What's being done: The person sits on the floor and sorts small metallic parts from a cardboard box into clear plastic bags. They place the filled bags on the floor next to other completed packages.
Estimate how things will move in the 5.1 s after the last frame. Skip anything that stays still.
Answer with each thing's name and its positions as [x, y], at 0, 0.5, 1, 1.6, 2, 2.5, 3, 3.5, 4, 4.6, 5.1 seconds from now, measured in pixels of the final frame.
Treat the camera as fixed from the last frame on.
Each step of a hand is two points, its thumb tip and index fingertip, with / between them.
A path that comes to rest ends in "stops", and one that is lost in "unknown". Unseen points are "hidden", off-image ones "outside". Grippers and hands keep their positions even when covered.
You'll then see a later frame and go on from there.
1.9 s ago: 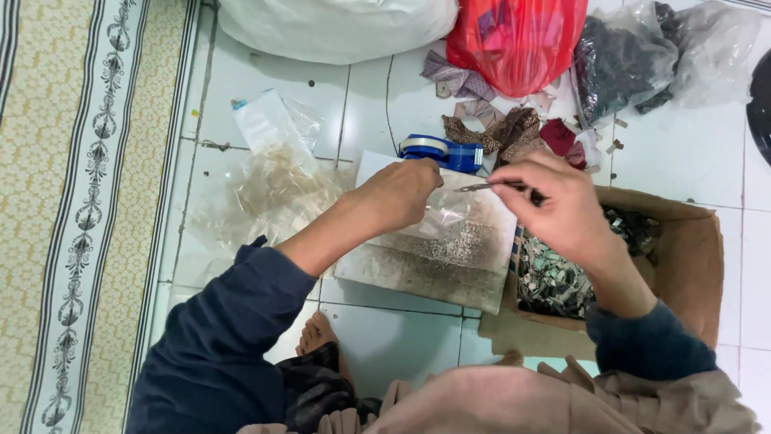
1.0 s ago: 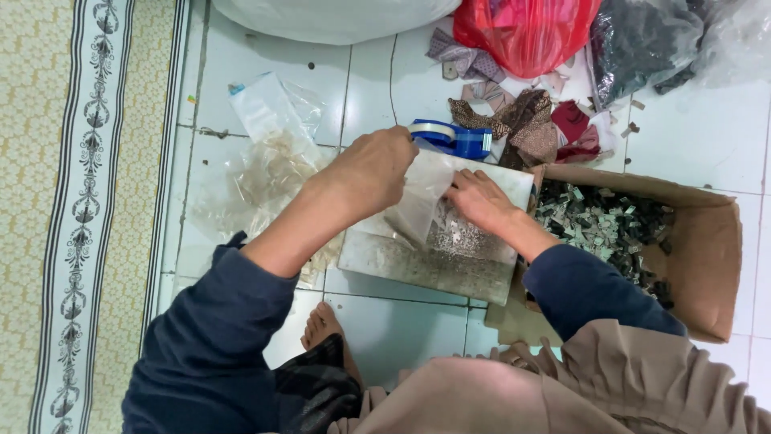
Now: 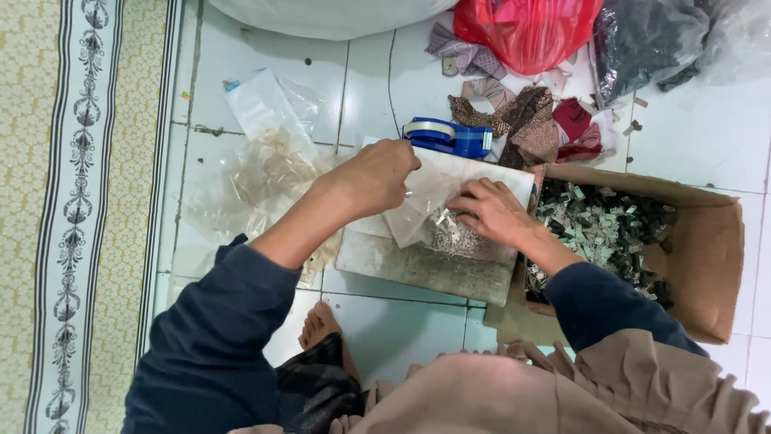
clear plastic bag: [418, 203] [430, 215] [433, 203] [429, 203] [454, 200] [451, 201] [415, 212] [431, 191] [418, 200] [428, 201] [453, 187]
left hand: [396, 182]/[406, 166] [407, 194]/[425, 183] [410, 181]/[428, 168] [406, 182]/[418, 170] [398, 201]/[434, 203] [406, 197]/[430, 182] [397, 202]/[403, 193] [403, 179]/[421, 161] [397, 193]/[404, 175] [405, 191]/[409, 185] [412, 184]/[438, 162]
right hand: [457, 220]/[452, 206] [479, 184]/[474, 182] [468, 154]/[460, 143] [478, 153]/[464, 141] [456, 193]/[451, 201] [453, 216]/[459, 207] [469, 195]/[451, 174] [461, 172]/[461, 156] [435, 225]/[431, 200] [451, 170]/[452, 157] [462, 224]/[467, 204]

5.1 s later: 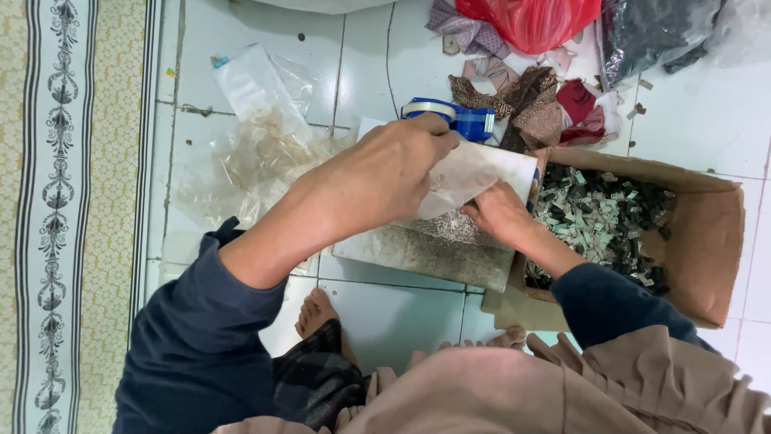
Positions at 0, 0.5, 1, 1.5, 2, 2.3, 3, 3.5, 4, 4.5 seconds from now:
clear plastic bag: [460, 176] [451, 200] [462, 174] [460, 182] [470, 172] [453, 168] [424, 165] [416, 169] [422, 160] [466, 185]
thin metal strip: hidden [486, 179] [468, 173] hidden hidden hidden hidden hidden hidden hidden
left hand: [417, 172]/[444, 150] [419, 203]/[425, 193] [444, 171]/[465, 144] [421, 189]/[444, 164] [437, 177]/[460, 147] [427, 167]/[444, 142] [400, 157]/[414, 132] [389, 161]/[404, 140] [389, 158]/[406, 133] [431, 194]/[454, 160]
right hand: [463, 213]/[468, 192] [491, 179]/[485, 169] [490, 168]/[488, 156] [462, 209]/[471, 188] [483, 172]/[486, 160] [478, 159]/[492, 138] [448, 213]/[451, 209] [457, 222]/[463, 217] [463, 230]/[471, 205] [464, 229]/[475, 228]

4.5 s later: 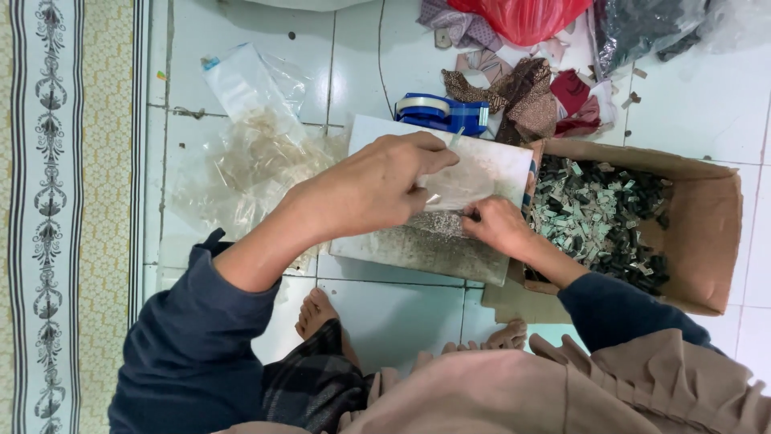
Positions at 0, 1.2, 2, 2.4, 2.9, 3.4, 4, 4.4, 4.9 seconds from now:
clear plastic bag: [458, 181] [436, 171] [430, 169] [453, 184] [464, 179] [461, 160] [468, 136] [436, 199] [428, 215]
thin metal strip: hidden hidden [482, 220] [474, 218] [513, 166] hidden hidden hidden hidden
left hand: [422, 192]/[445, 157] [406, 176]/[424, 139] [397, 165]/[419, 133] [412, 183]/[433, 180] [430, 183]/[456, 152] [437, 169]/[450, 130] [425, 130]/[432, 97] [390, 130]/[404, 109] [421, 205]/[435, 189]
right hand: [460, 225]/[471, 224] [456, 153]/[453, 140] [475, 231]/[482, 219] [471, 228]/[476, 216] [520, 169]/[506, 154] [449, 204]/[471, 146] [462, 160]/[454, 155] [443, 211]/[431, 202] [431, 261]/[414, 241]

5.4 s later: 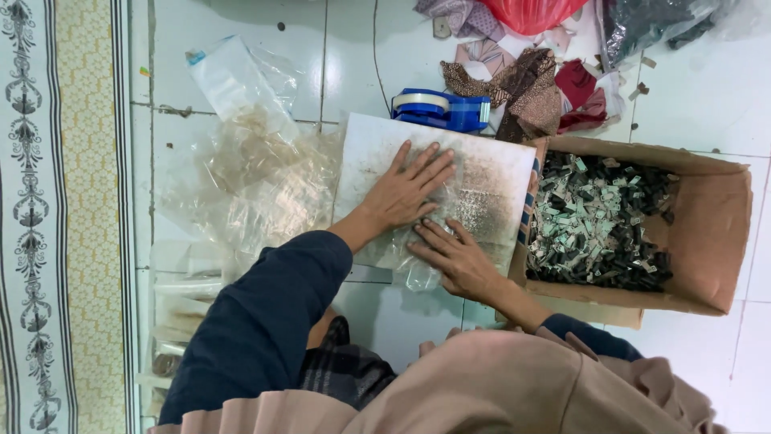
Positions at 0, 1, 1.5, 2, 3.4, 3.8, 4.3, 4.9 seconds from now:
clear plastic bag: [428, 223] [433, 194] [434, 196] [431, 190] [430, 175] [430, 172] stops
left hand: [441, 205]/[459, 165] [405, 205]/[410, 170] [430, 237]/[429, 193] [424, 218]/[424, 208] [411, 177]/[418, 173] [417, 185]/[417, 179] [419, 182]/[422, 177] [412, 187]/[420, 174]
right hand: [435, 263]/[407, 246] [449, 192]/[460, 178] [437, 197]/[436, 184] [431, 221]/[432, 207] [448, 184]/[444, 178] [445, 188]/[444, 180] [441, 176]/[447, 167] [479, 106]/[474, 93]

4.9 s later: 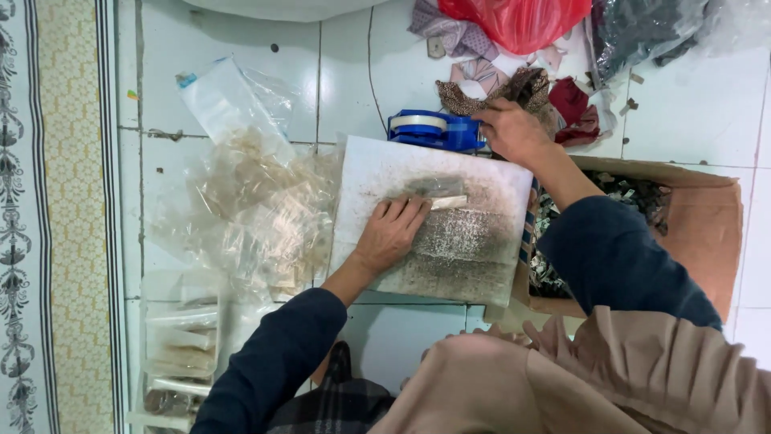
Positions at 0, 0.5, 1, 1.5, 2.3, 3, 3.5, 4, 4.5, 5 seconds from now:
clear plastic bag: [438, 195] [438, 195] [439, 191] [439, 195] [432, 198] [431, 199] [430, 197] [402, 204] [224, 306] [166, 323]
left hand: [418, 216]/[426, 203] [417, 214]/[426, 201] [418, 212]/[428, 198] [417, 216]/[428, 203] [417, 217]/[427, 204] [420, 219]/[431, 204] [421, 216]/[422, 210] [399, 212]/[399, 203] [208, 308]/[220, 299] [166, 338]/[143, 335]
right hand: [479, 129]/[473, 116] [479, 120]/[483, 118] [497, 128]/[500, 126] [511, 137]/[512, 141] [446, 203]/[451, 206] [444, 200]/[445, 197] [445, 199]/[442, 194] [411, 205]/[409, 193] [235, 295]/[236, 293] [186, 310]/[186, 310]

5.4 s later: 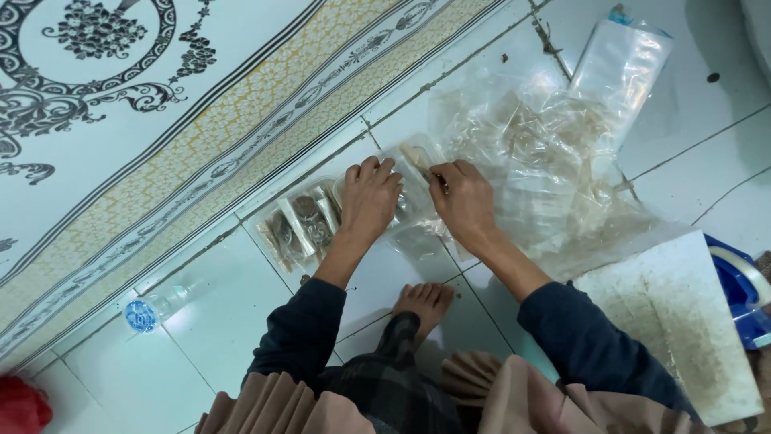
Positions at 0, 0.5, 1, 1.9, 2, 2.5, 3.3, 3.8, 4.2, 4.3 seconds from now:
clear plastic bag: [417, 165] [405, 179] [429, 186] hidden hidden hidden hidden hidden hidden hidden
left hand: [401, 186]/[398, 180] [387, 183]/[401, 169] [412, 173]/[428, 163] outside outside outside outside outside outside outside
right hand: [434, 177]/[434, 174] [413, 200]/[408, 197] [500, 172]/[487, 164] outside [770, 366]/outside outside outside outside unknown

